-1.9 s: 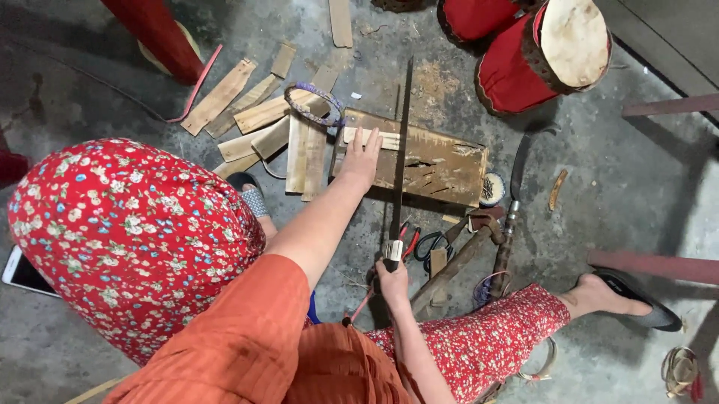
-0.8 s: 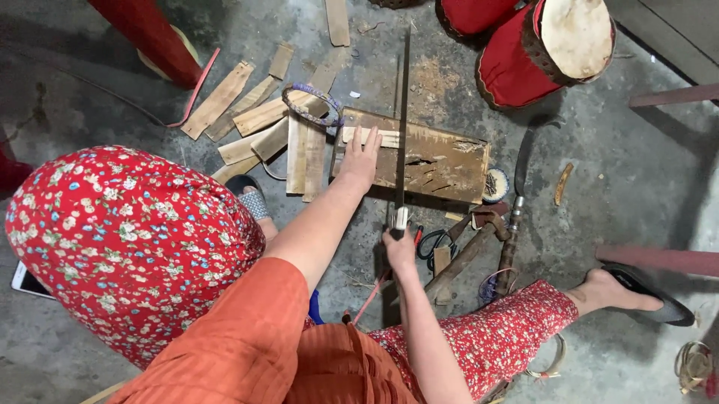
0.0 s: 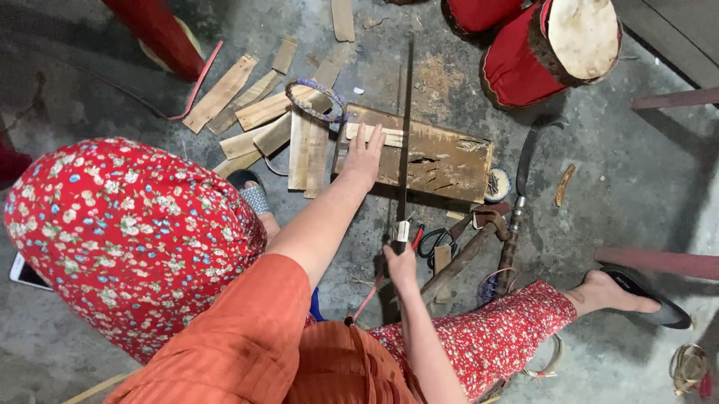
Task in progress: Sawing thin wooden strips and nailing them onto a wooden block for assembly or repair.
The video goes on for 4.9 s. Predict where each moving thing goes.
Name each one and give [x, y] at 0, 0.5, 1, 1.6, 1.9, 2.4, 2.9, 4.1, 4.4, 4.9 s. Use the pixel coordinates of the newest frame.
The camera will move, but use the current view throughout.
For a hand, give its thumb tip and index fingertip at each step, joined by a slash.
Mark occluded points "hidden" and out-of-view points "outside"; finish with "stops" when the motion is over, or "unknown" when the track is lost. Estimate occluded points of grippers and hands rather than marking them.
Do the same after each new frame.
hand saw with black handle: [406, 144] [407, 130] [404, 149] [403, 164] [405, 153] [407, 148] [407, 144] [405, 162] [405, 113] [404, 144]
right hand: [385, 244]/[390, 240] [381, 235]/[386, 230] [378, 248]/[383, 245] [369, 258]/[373, 256] [367, 251]/[372, 248] [391, 254]/[395, 251] [385, 243]/[389, 244] [390, 258]/[393, 261] [393, 214]/[395, 216] [389, 241]/[392, 246]

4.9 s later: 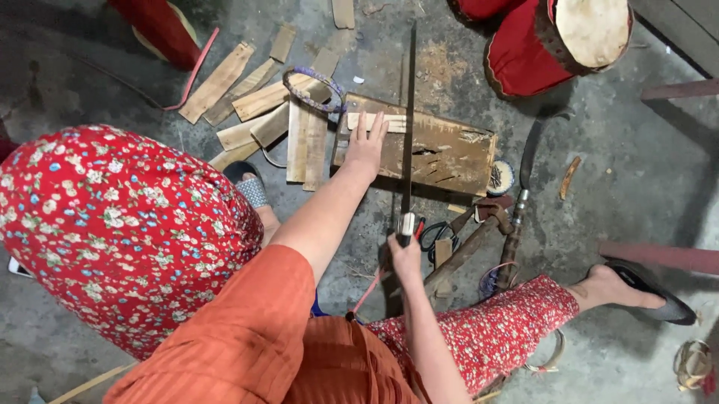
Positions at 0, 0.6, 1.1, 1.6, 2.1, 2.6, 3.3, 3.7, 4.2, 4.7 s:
hand saw with black handle: [409, 137] [410, 144] [409, 144] [409, 106] [409, 109] [406, 153] [408, 148] [410, 135] [410, 108] [409, 137]
right hand: [392, 235]/[395, 241] [390, 242]/[393, 248] [390, 249]/[392, 251] [395, 209]/[397, 214] [396, 208]/[397, 213] [384, 250]/[387, 252] [388, 246]/[390, 250] [390, 233]/[392, 236] [396, 209]/[399, 209] [389, 235]/[391, 237]

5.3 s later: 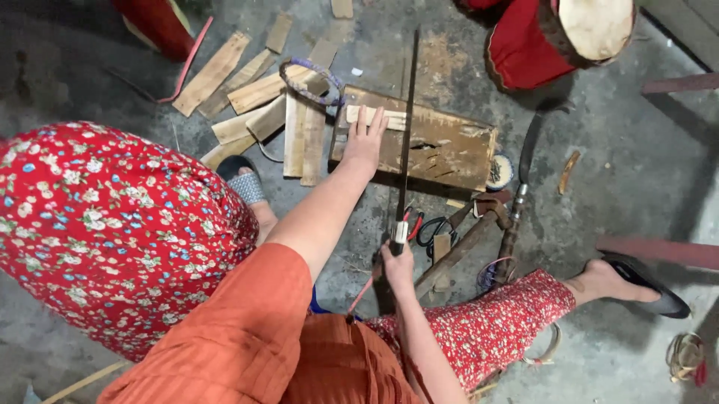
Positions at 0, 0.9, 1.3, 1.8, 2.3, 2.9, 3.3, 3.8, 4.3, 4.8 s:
hand saw with black handle: [407, 144] [410, 119] [407, 135] [406, 156] [412, 128] [410, 120] [408, 129] [408, 156] [411, 146] [413, 108]
right hand: [383, 244]/[388, 242] [387, 222]/[391, 219] [384, 240]/[388, 238] [373, 255]/[376, 254] [383, 235]/[386, 233] [384, 231]/[389, 227] [387, 233]/[391, 230] [378, 259]/[382, 257] [380, 247]/[383, 245] [387, 217]/[391, 214]

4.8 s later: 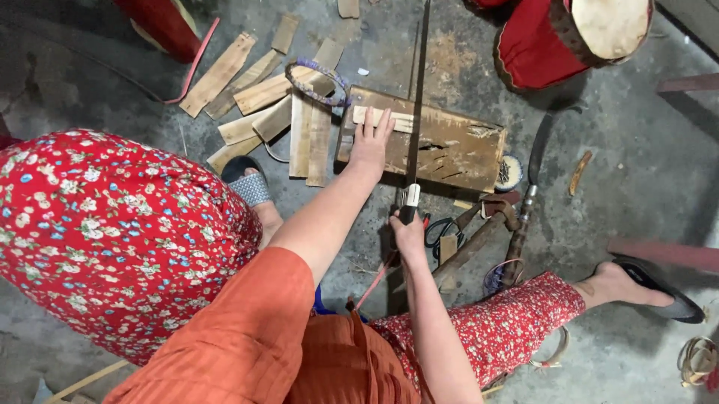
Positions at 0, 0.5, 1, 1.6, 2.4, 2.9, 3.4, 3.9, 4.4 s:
hand saw with black handle: [418, 110] [419, 132] [419, 128] [423, 125] [419, 96] [416, 131] [413, 138] [414, 112] [412, 155]
short pale wooden strip bundle: [384, 119] [386, 118] [388, 121] [391, 110] stops
left hand: [378, 144]/[394, 120] [379, 143]/[396, 121] [384, 121]/[392, 115] [388, 109]/[391, 105] [383, 108]/[389, 101] [383, 108]/[389, 99] [405, 96]/[391, 95] [394, 89]/[385, 96] [392, 91]/[385, 98]
right hand: [391, 220]/[395, 216] [387, 236]/[388, 237] [397, 225]/[401, 224] [407, 221]/[410, 225] [403, 197]/[405, 199] [395, 231]/[398, 231] [402, 236]/[406, 233] [400, 214]/[407, 214] [396, 251]/[401, 250]

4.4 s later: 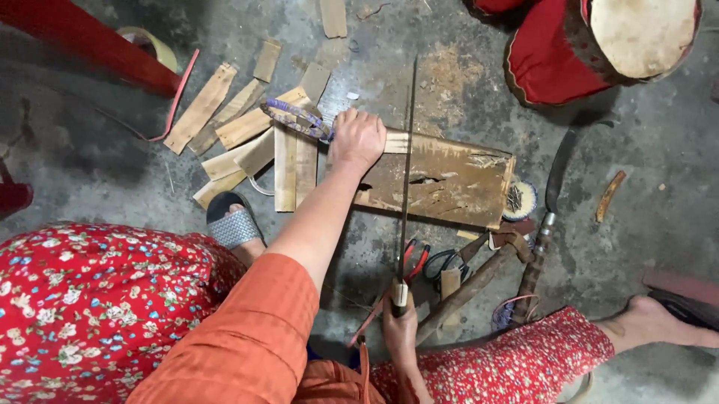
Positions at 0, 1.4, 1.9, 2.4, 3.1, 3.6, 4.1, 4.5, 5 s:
hand saw with black handle: [407, 189] [402, 182] [403, 143] [403, 175] [402, 176] [400, 133] [404, 158] [408, 175] [415, 193]
right hand: [387, 296]/[393, 294] [385, 294]/[391, 293] [386, 256]/[393, 257] [382, 283]/[388, 281] [384, 287]/[388, 284] [390, 245]/[399, 243] [389, 265]/[394, 263] [389, 286]/[391, 283] [383, 297]/[387, 296]

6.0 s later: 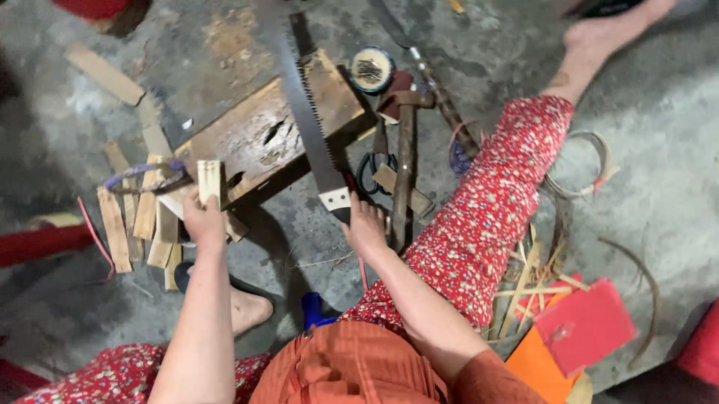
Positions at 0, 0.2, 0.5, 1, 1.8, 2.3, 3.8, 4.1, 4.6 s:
hand saw with black handle: [306, 118] [307, 116] [309, 114] [309, 112] [302, 103] stops
short pale wooden strip bundle: [209, 185] [251, 187] [287, 235] [277, 221] [277, 221] [277, 221] [277, 221] [277, 221] hidden
bamboo hoop with purple and red ties: [576, 165] [576, 165] [576, 165] [576, 165] [569, 177] [516, 194] [329, 188] [336, 171] [299, 169]
left hand: [214, 196]/[199, 185] [242, 196]/[239, 191] [277, 234]/[274, 225] [232, 226]/[237, 176] [222, 215]/[229, 170] [299, 227]/[311, 188] [285, 244]/[286, 243] [272, 255]/[292, 189] [249, 235]/[267, 190]
right hand: [344, 224]/[355, 193] [341, 221]/[350, 192] [343, 222]/[348, 200] [354, 211]/[354, 196] [555, 201]/[553, 202] [549, 219]/[531, 210] [401, 199]/[367, 178] [327, 231]/[317, 213] [291, 245]/[283, 239]

